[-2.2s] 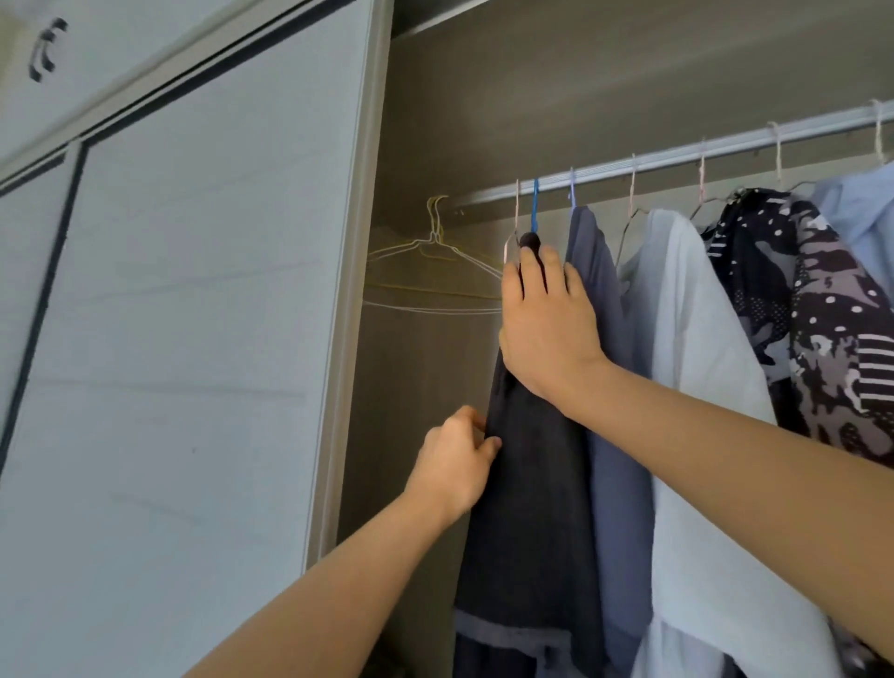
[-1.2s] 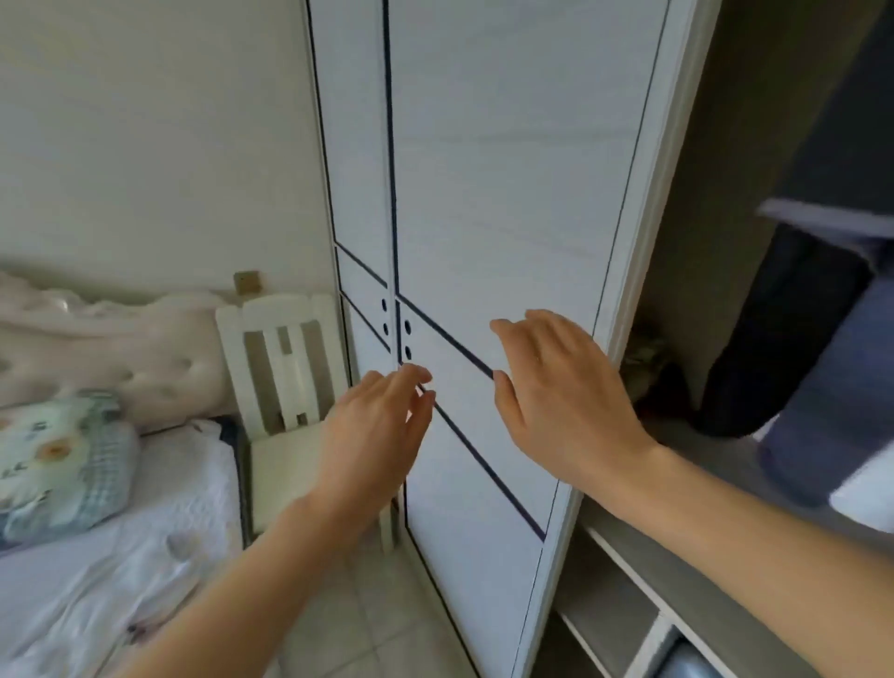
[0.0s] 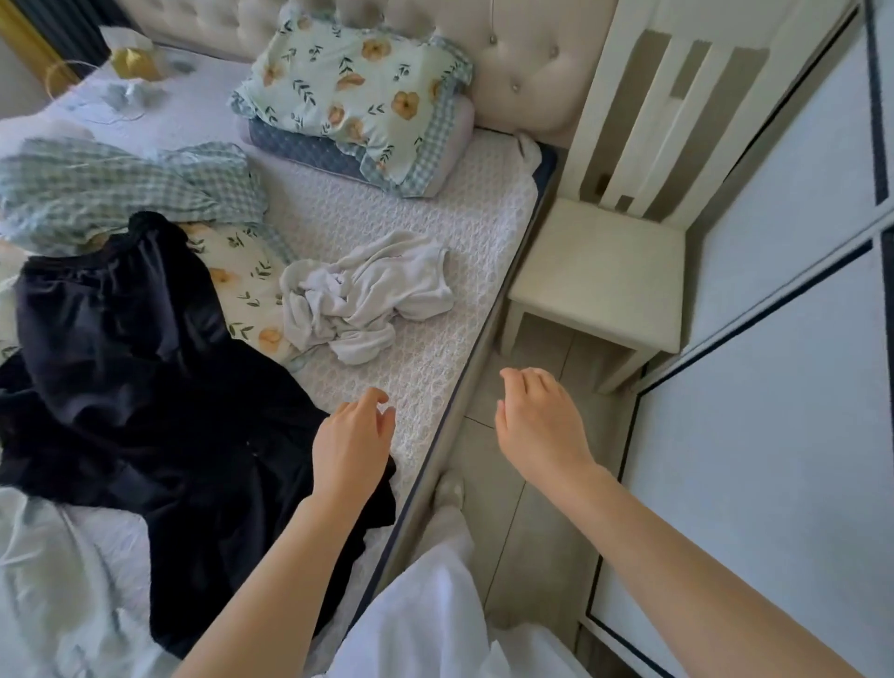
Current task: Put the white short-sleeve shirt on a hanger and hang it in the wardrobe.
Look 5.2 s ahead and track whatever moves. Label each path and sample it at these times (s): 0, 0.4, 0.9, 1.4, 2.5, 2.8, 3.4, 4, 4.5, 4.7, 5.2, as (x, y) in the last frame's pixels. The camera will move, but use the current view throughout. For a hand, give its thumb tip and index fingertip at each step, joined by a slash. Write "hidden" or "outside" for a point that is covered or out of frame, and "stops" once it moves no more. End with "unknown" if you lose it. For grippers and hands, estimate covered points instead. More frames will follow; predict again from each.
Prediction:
white short-sleeve shirt with red lettering: (366, 294) (366, 294) (366, 294) (367, 289) (359, 290) (347, 263) (364, 214) (440, 53) outside outside outside
left hand: (389, 403)/(383, 397) (396, 306)/(392, 309) (420, 267)/(414, 272) (448, 277)/(443, 279) (420, 261)/(414, 263) (388, 225)/(384, 234) (351, 119)/(343, 118) outside outside outside outside
right hand: (507, 401)/(509, 375) (488, 290)/(485, 280) (482, 255)/(479, 253) (472, 251)/(465, 245) (432, 247)/(437, 250) (410, 202)/(424, 220) (409, 89)/(435, 98) outside outside outside outside

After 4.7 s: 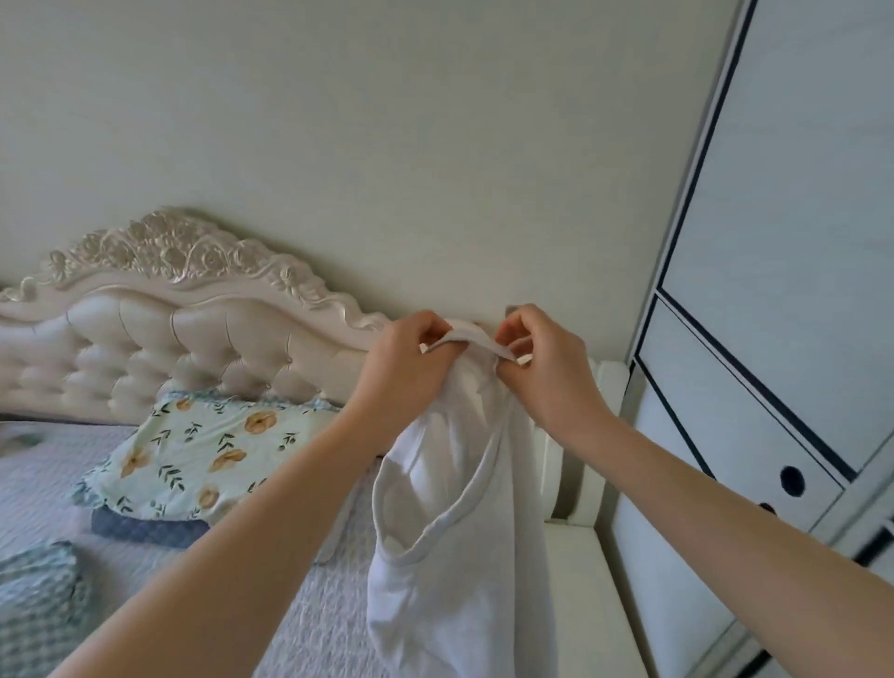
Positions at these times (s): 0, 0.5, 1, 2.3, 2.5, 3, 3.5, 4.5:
white short-sleeve shirt with red lettering: (461, 559) (491, 512) (543, 556) hidden hidden hidden hidden hidden
left hand: (459, 336)/(458, 345) (418, 294)/(415, 313) (443, 377)/(418, 397) unknown
right hand: (494, 357)/(498, 344) (627, 441)/(617, 441) (713, 445)/(714, 470) unknown

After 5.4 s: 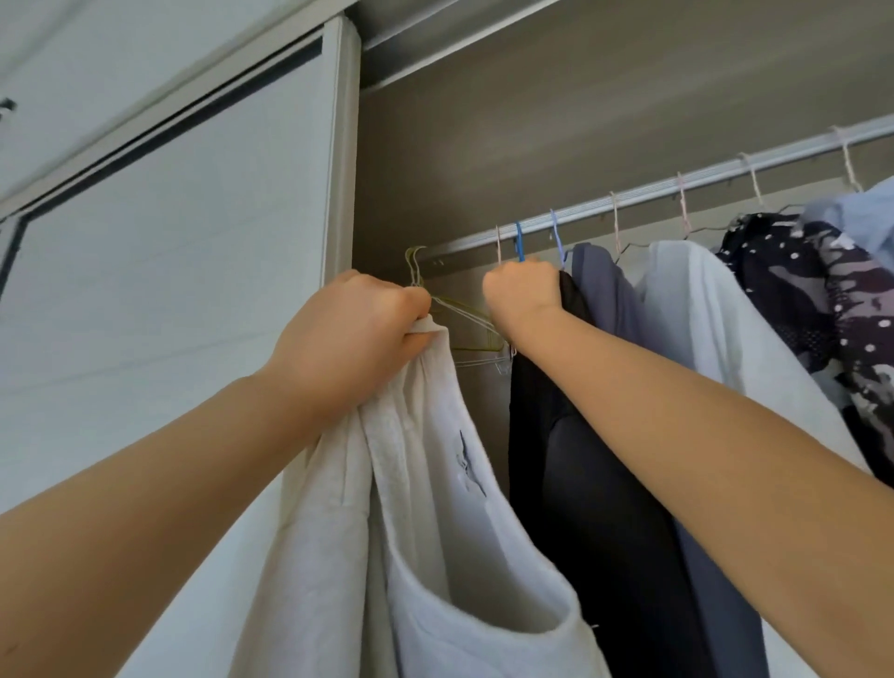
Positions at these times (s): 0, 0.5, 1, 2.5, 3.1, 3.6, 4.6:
white short-sleeve shirt with red lettering: (398, 545) (401, 526) (404, 542) (429, 625) outside outside outside
pink wire hanger: (500, 287) (497, 285) (508, 306) (540, 247) (861, 313) (868, 457) outside
left hand: (438, 321)/(413, 327) (438, 316)/(412, 328) (437, 320)/(415, 326) (442, 328)/(426, 312) (472, 349)/(450, 394) (497, 458)/(449, 481) (457, 534)/(429, 572)
right hand: (516, 289)/(505, 286) (519, 277)/(506, 277) (541, 269)/(526, 256) (631, 258)/(618, 251) outside outside outside

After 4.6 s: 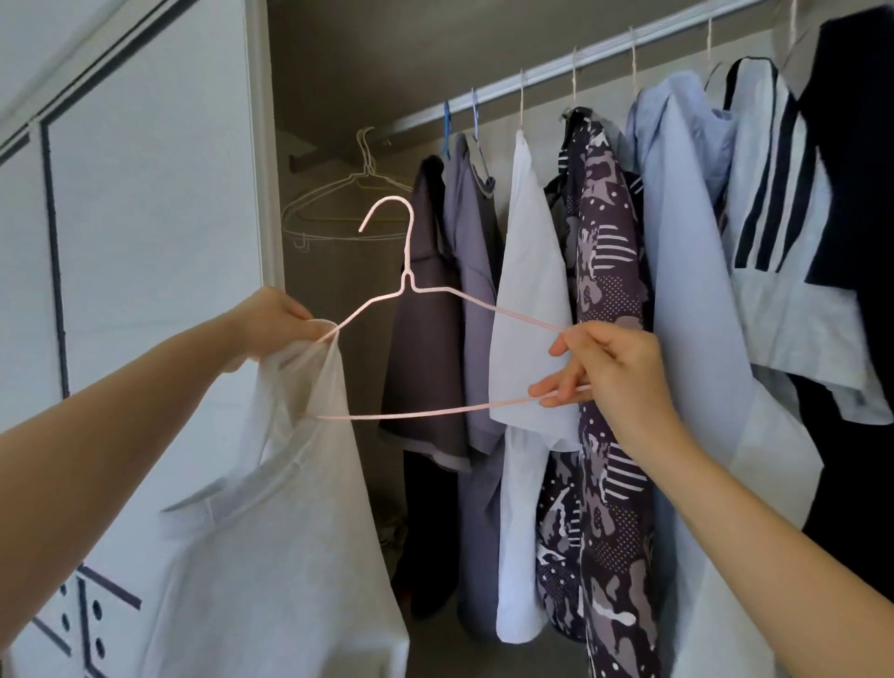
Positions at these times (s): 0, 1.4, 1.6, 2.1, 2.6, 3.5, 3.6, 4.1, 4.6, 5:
white short-sleeve shirt with red lettering: (286, 552) (396, 501) (407, 483) (404, 484) (387, 499) (379, 504) (393, 513) (410, 496) (388, 477) (391, 462)
pink wire hanger: (426, 350) (433, 361) (450, 342) (463, 352) (461, 344) (382, 338) (408, 337) (362, 325) (383, 327) (397, 290)
left hand: (336, 326)/(322, 342) (404, 290)/(397, 318) (424, 276)/(420, 312) (439, 303)/(437, 310) (439, 290)/(430, 305) (355, 299)/(360, 317) (386, 303)/(385, 325) (317, 291)/(339, 331) (345, 313)/(353, 334) (278, 310)/(267, 344)
right hand: (566, 333)/(555, 358) (559, 363)/(545, 384) (594, 352)/(573, 371) (602, 362)/(582, 380) (444, 446)/(437, 436) (510, 377)/(525, 392) (478, 356)/(491, 377) (505, 325)/(499, 335) (460, 304)/(455, 320) (497, 292)/(493, 294)

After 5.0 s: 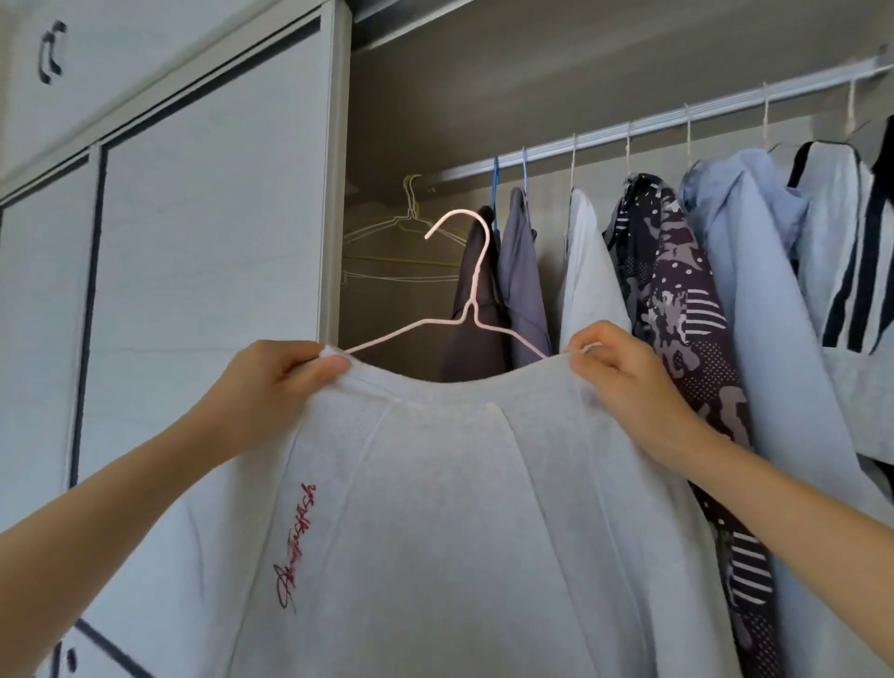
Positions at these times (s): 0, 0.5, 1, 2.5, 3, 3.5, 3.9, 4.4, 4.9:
white short-sleeve shirt with red lettering: (454, 531) (426, 512) (472, 485) (439, 395) (433, 366) (444, 361) (441, 380) (444, 398) (437, 424)
pink wire hanger: (468, 343) (433, 319) (453, 307) (449, 179) (453, 179) (463, 196) (456, 217) stops
left hand: (343, 354)/(327, 389) (314, 331)/(308, 356) (360, 330)/(364, 331) (455, 347)/(432, 269) (424, 290)/(424, 285) (421, 309)/(431, 310) (419, 337)/(426, 335) (421, 362)/(423, 360) (425, 397)/(421, 399)
right hand: (571, 352)/(568, 353) (557, 354)/(567, 382) (613, 325)/(588, 353) (420, 191)/(439, 178) (415, 193)/(441, 179) (435, 215)/(443, 204) (446, 238)/(449, 226) (436, 285)/(441, 262) (463, 338)/(461, 310)

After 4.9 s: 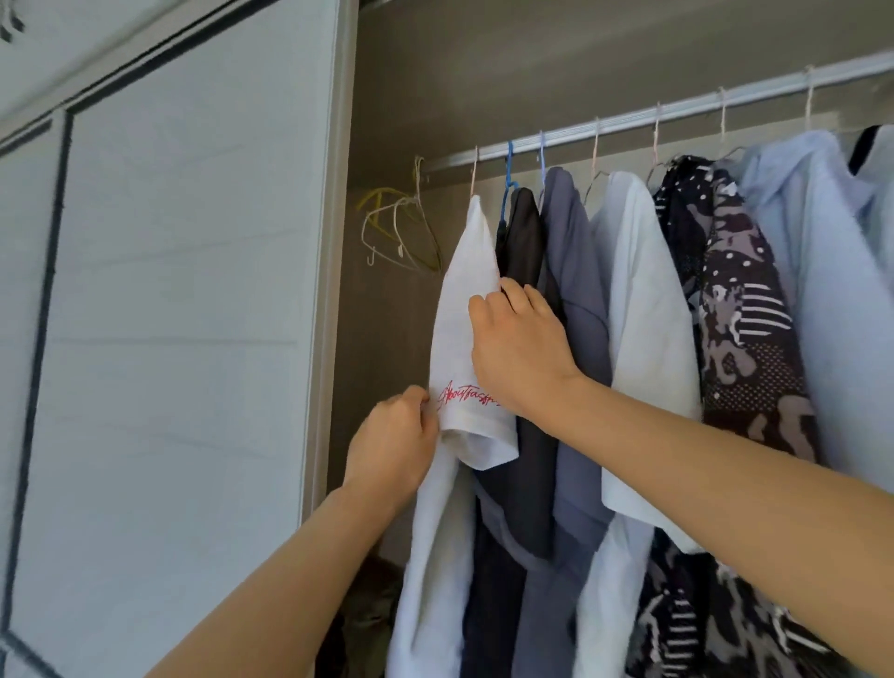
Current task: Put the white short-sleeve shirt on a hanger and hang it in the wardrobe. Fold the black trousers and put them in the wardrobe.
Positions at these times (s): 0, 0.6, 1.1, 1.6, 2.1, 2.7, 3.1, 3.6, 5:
white short-sleeve shirt with red lettering: (454, 433) (477, 422) (477, 422) hidden hidden hidden hidden hidden hidden
left hand: (436, 401)/(430, 402) (321, 660)/(314, 614) unknown
right hand: (483, 333)/(481, 302) (444, 631)/(445, 564) outside unknown

